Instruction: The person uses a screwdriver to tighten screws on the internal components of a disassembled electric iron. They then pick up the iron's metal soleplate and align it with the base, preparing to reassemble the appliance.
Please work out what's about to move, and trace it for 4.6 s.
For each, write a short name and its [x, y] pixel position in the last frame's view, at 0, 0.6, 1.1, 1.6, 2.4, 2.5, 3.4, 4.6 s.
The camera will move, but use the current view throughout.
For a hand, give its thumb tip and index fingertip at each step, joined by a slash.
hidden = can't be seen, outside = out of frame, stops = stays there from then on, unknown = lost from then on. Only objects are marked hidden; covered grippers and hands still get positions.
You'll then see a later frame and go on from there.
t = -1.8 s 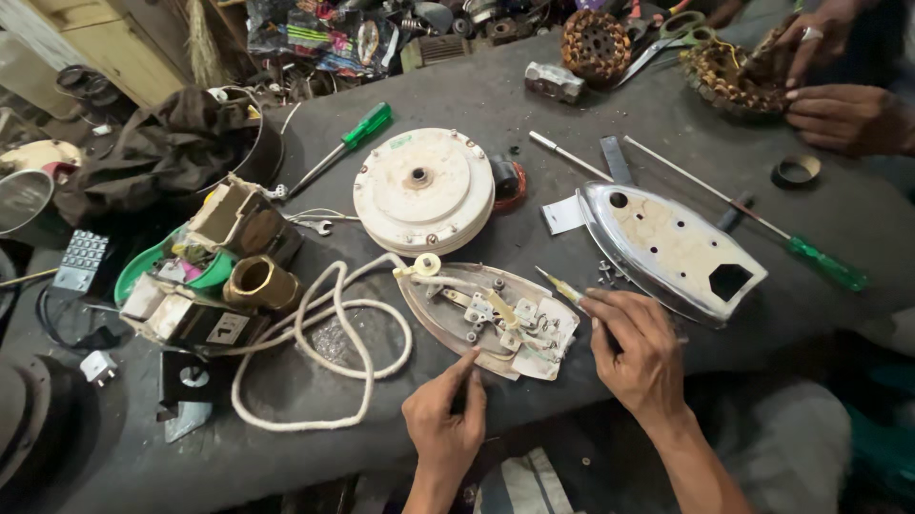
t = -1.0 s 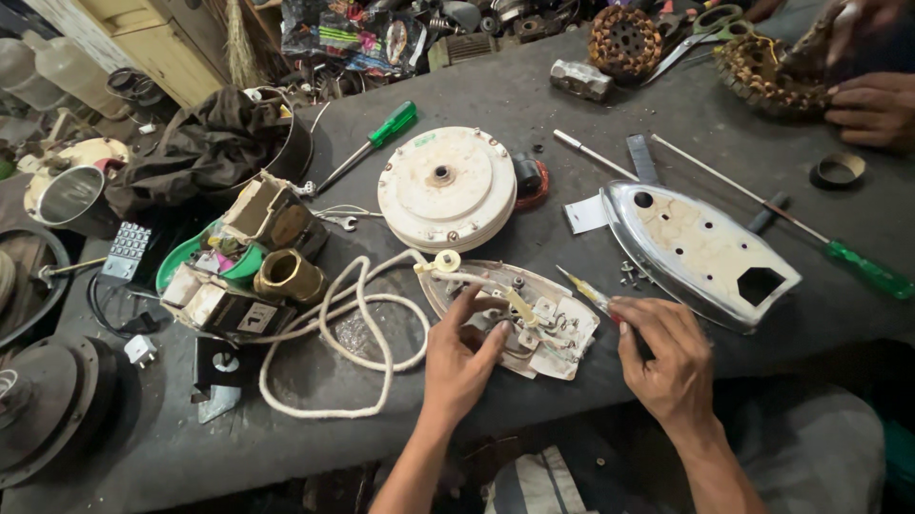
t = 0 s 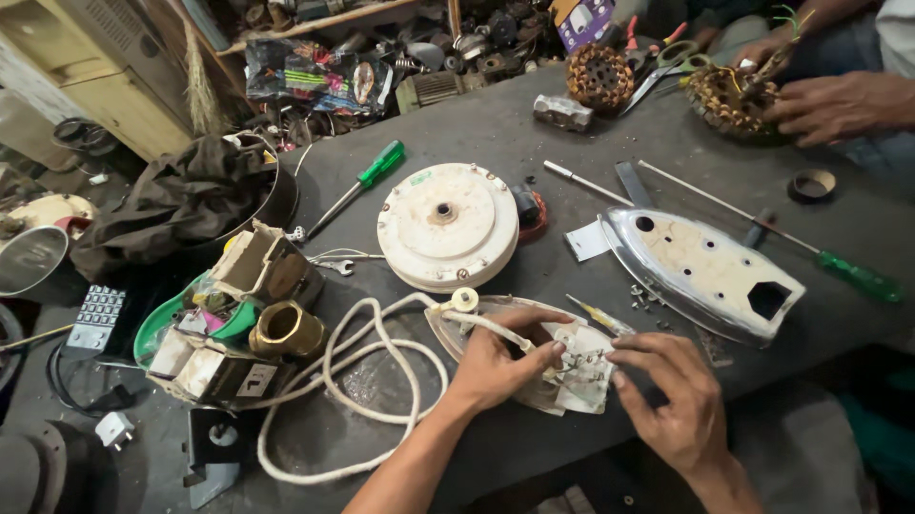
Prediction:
yellow and red tester screwdriver: [606, 320] [606, 320] [615, 319] [665, 378] [653, 382] [652, 382] [643, 386] [643, 382]
white braided power cord: [372, 368] [371, 361] [387, 356] [404, 350] stops
iron base with internal components: [523, 351] [523, 347] [534, 344] [541, 344] stops
left hand: [561, 351]/[568, 321] [547, 362]/[585, 321] [546, 365]/[586, 316] [567, 355]/[580, 315] [582, 363]/[586, 306] [582, 363]/[588, 306] stops
right hand: [616, 371]/[615, 354] [625, 366]/[629, 347] [638, 342]/[645, 313] [671, 395]/[686, 375] [655, 397]/[667, 377] [655, 398]/[668, 380] [651, 397]/[652, 370] [648, 396]/[653, 372]

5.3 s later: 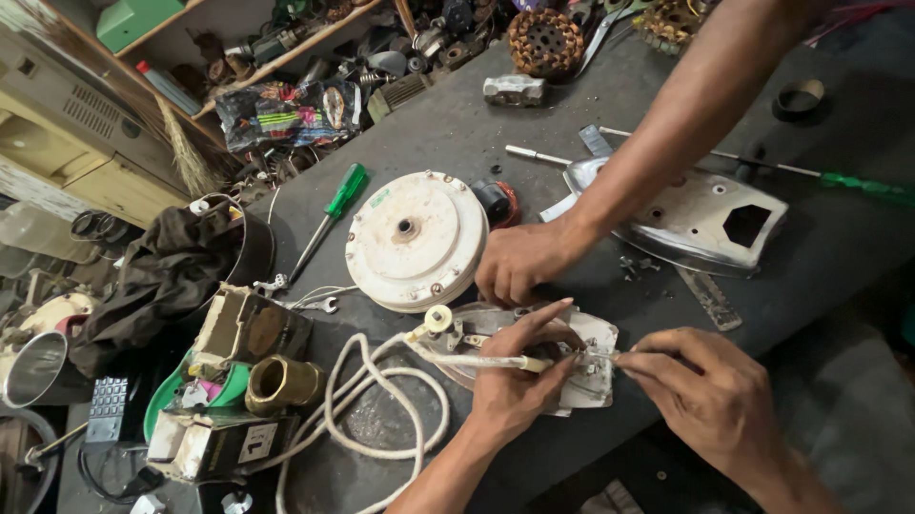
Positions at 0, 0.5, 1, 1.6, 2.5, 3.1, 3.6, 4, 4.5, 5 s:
yellow and red tester screwdriver: [629, 366] [628, 377] [626, 393] [624, 404] [622, 398] [625, 395] [630, 401] [635, 396] [643, 387] [630, 363]
left hand: [576, 361]/[569, 297] [571, 367]/[569, 297] [564, 362]/[570, 297] [561, 367]/[570, 317] [559, 364]/[567, 317] [558, 361]/[569, 320] [555, 363]/[569, 320] [555, 362]/[569, 319] [571, 375]/[576, 306] [565, 372]/[560, 297]
right hand: [631, 373]/[627, 355] [608, 368]/[593, 342] [610, 373]/[593, 355] [610, 385]/[595, 364] [613, 380]/[595, 360] [609, 384]/[597, 359] [622, 386]/[597, 362] [609, 384]/[602, 361] [610, 376]/[612, 353] [595, 369]/[591, 342]

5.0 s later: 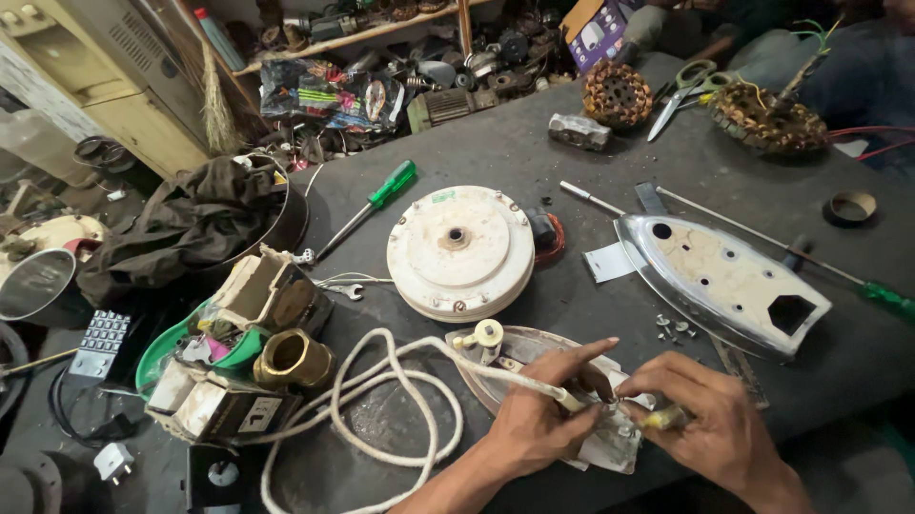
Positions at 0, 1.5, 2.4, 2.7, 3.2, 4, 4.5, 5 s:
yellow and red tester screwdriver: [663, 418] [681, 380] [671, 419] stops
white braided power cord: [389, 397] [388, 405] [402, 396] [402, 392] [407, 393] stops
left hand: [600, 412]/[615, 338] [608, 456]/[619, 344] [605, 445]/[617, 342] stops
right hand: [625, 415]/[627, 388] [665, 388]/[665, 355] [636, 406]/[647, 397] [637, 409]/[645, 398] [635, 413]/[643, 399] stops

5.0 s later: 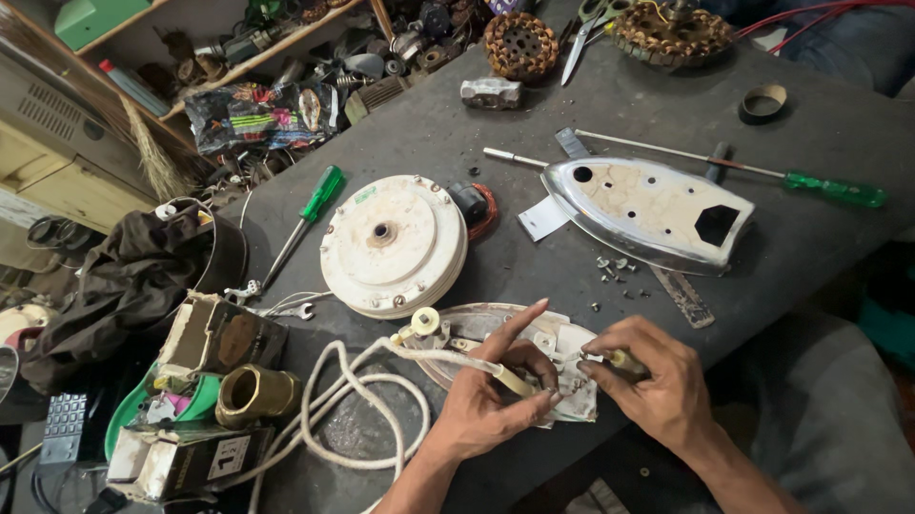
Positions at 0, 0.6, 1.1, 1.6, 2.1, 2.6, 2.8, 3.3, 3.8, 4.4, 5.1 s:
yellow and red tester screwdriver: [623, 360] [621, 361] [657, 340] [627, 306] [625, 398] [625, 400] [622, 404] [621, 401] [621, 394] [621, 385] [621, 381]
right hand: [585, 366]/[590, 347] [583, 369]/[593, 348] [615, 365]/[615, 350] [610, 313]/[614, 296] [607, 403]/[602, 370] [595, 396]/[597, 377] stops

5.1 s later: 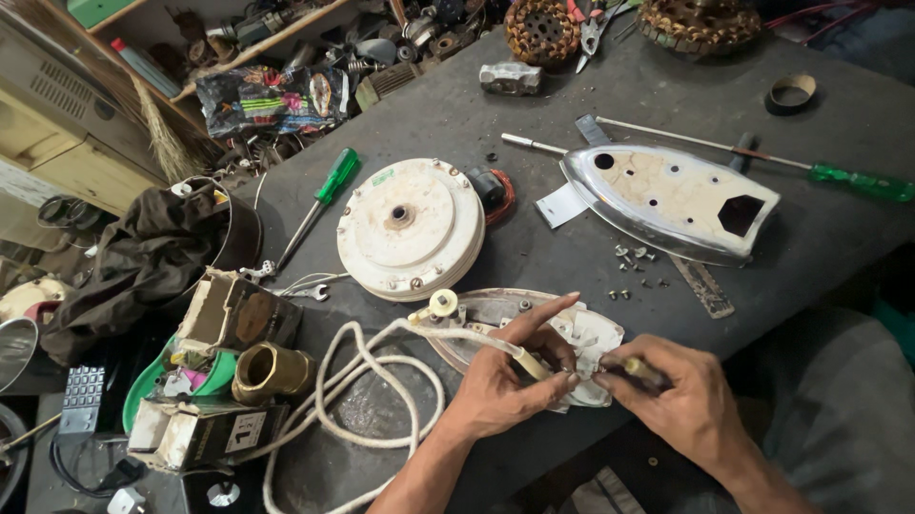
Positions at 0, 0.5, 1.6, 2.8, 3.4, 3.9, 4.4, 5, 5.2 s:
yellow and red tester screwdriver: [638, 368] [634, 370] [641, 373] [658, 292] [634, 294] [634, 297] [640, 310] stops
white braided power cord: [366, 383] [367, 382] [368, 378] [365, 381] [324, 388] [366, 417] [363, 416] [325, 418] [324, 420]
cream plastic thermostat lever: [440, 303] [440, 303] [440, 303] [440, 303] [440, 303] [440, 303] [440, 303] [415, 316] [417, 318]
left hand: [568, 382]/[572, 294] [569, 383]/[573, 294] [567, 383]/[572, 298] [567, 386]/[577, 304] [447, 401]/[447, 293] [376, 304]/[358, 288] [423, 334]/[399, 321] [434, 334]/[402, 316] [434, 333]/[407, 316]
right hand: [604, 384]/[611, 363] [606, 387]/[612, 360] [606, 384]/[619, 362] [642, 299]/[653, 279] [648, 299]/[636, 267] [645, 300]/[639, 275] [479, 348]/[460, 296] [438, 316]/[415, 306] [439, 322]/[419, 305]

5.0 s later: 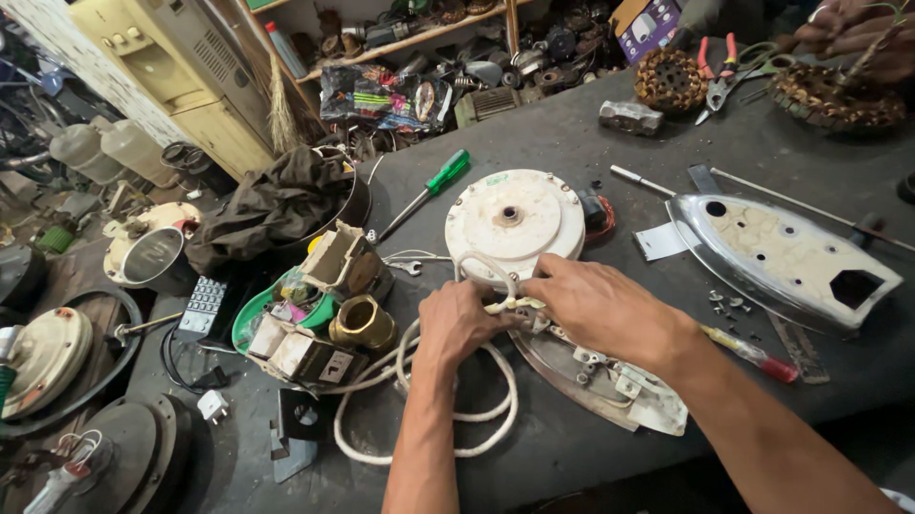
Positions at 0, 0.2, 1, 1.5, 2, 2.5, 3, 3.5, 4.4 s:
cream plastic thermostat lever: [520, 301] [523, 302] [528, 303] [532, 300] [535, 277] [627, 279] [626, 293] [626, 293] hidden
chrome iron soleplate cover: [783, 258] [783, 258] [783, 258] [783, 258] [783, 258] [783, 258] [783, 258] [778, 258] [626, 348]
left hand: [525, 325]/[495, 302] [527, 323]/[499, 303] [531, 323]/[536, 293] [548, 325]/[551, 284] [545, 321]/[550, 289] [544, 323]/[553, 258] [543, 327]/[557, 268] [525, 291]/[536, 250] [485, 277]/[500, 278]
right hand: [545, 305]/[524, 292] [546, 311]/[529, 291] [541, 314]/[529, 291] [544, 316]/[529, 288] [543, 300]/[528, 267] [633, 296]/[626, 265] [773, 307]/[817, 218] [795, 320]/[842, 226] [661, 425]/[676, 312]

